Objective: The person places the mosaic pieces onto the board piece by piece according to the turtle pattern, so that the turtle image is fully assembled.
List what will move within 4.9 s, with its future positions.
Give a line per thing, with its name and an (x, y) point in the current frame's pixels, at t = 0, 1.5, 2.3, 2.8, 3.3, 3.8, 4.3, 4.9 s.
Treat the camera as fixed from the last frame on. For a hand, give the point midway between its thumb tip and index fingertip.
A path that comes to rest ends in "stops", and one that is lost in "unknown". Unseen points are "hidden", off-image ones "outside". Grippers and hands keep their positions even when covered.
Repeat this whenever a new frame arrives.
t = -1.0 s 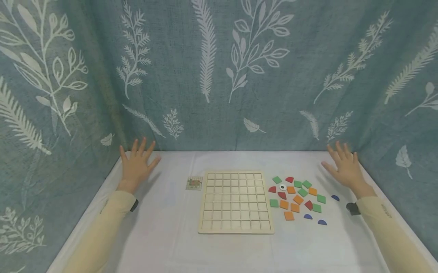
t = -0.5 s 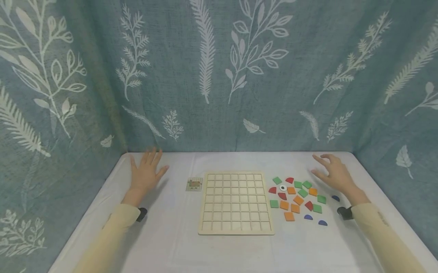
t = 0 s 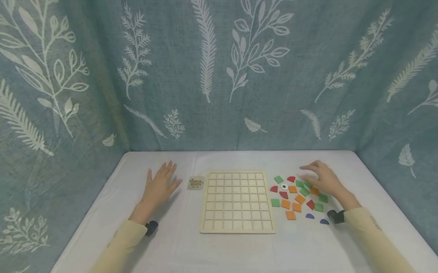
white eye tile with black dot: (284, 187) (283, 187) (269, 179) (251, 177) (239, 180) (227, 179) (216, 180) (212, 182)
left hand: (172, 171) (197, 205) (198, 206) unknown
right hand: (290, 172) (275, 186) (260, 178) (243, 177) (231, 179) (220, 177) (209, 178) (205, 179)

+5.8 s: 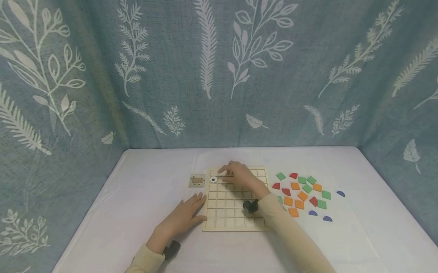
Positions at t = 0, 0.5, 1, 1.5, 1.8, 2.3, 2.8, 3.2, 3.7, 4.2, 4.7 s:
green square tile: (280, 199) (280, 199) (280, 199) (280, 199) (280, 199) (280, 199) (280, 199) (278, 200) (274, 195) (254, 192) (237, 191)
right hand: (212, 175) (223, 177) (233, 178) (244, 181) (251, 185) (266, 192) (271, 200) (271, 200) (266, 193) (247, 190) (230, 189)

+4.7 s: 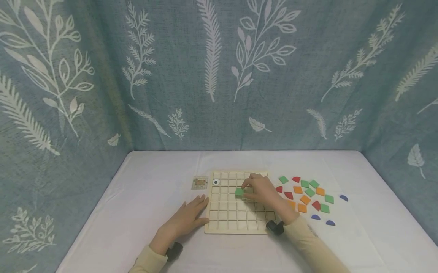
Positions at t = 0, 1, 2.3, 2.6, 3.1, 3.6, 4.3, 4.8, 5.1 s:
green square tile: (240, 193) (220, 190) (216, 190) stops
right hand: (233, 191) (213, 187) (210, 187) (214, 185) (225, 182) (237, 180) (260, 178) (270, 179) (275, 178)

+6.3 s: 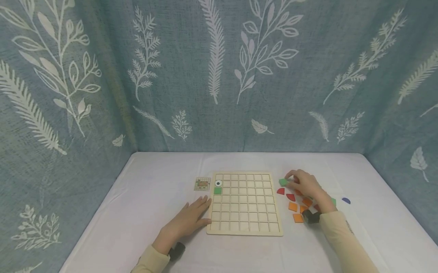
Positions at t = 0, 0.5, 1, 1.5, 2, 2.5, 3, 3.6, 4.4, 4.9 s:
green square tile: (283, 182) (274, 182) (261, 183) (248, 183) (236, 187) (228, 189) stops
right hand: (275, 180) (266, 180) (253, 181) (240, 181) (229, 185) (222, 187) (219, 189) (223, 187) (242, 183) (256, 183)

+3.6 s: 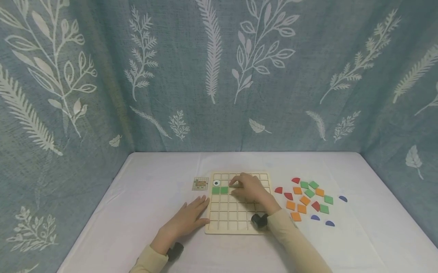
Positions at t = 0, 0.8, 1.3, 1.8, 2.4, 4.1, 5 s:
red quarter-circle tile: (279, 190) (279, 190) (279, 190) (279, 190) (278, 191) (259, 183) (240, 182)
right hand: (221, 187) (240, 183) (254, 182) (264, 185) (269, 189) (249, 182) (230, 182)

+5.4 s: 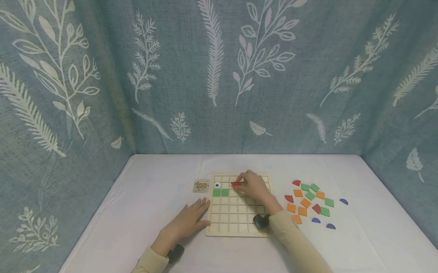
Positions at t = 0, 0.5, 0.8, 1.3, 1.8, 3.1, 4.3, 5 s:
red quarter-circle tile: (236, 184) (231, 183) (229, 184) stops
right hand: (227, 183) (222, 183) (220, 183) (222, 182) (219, 184) (236, 186) (277, 184) (292, 185)

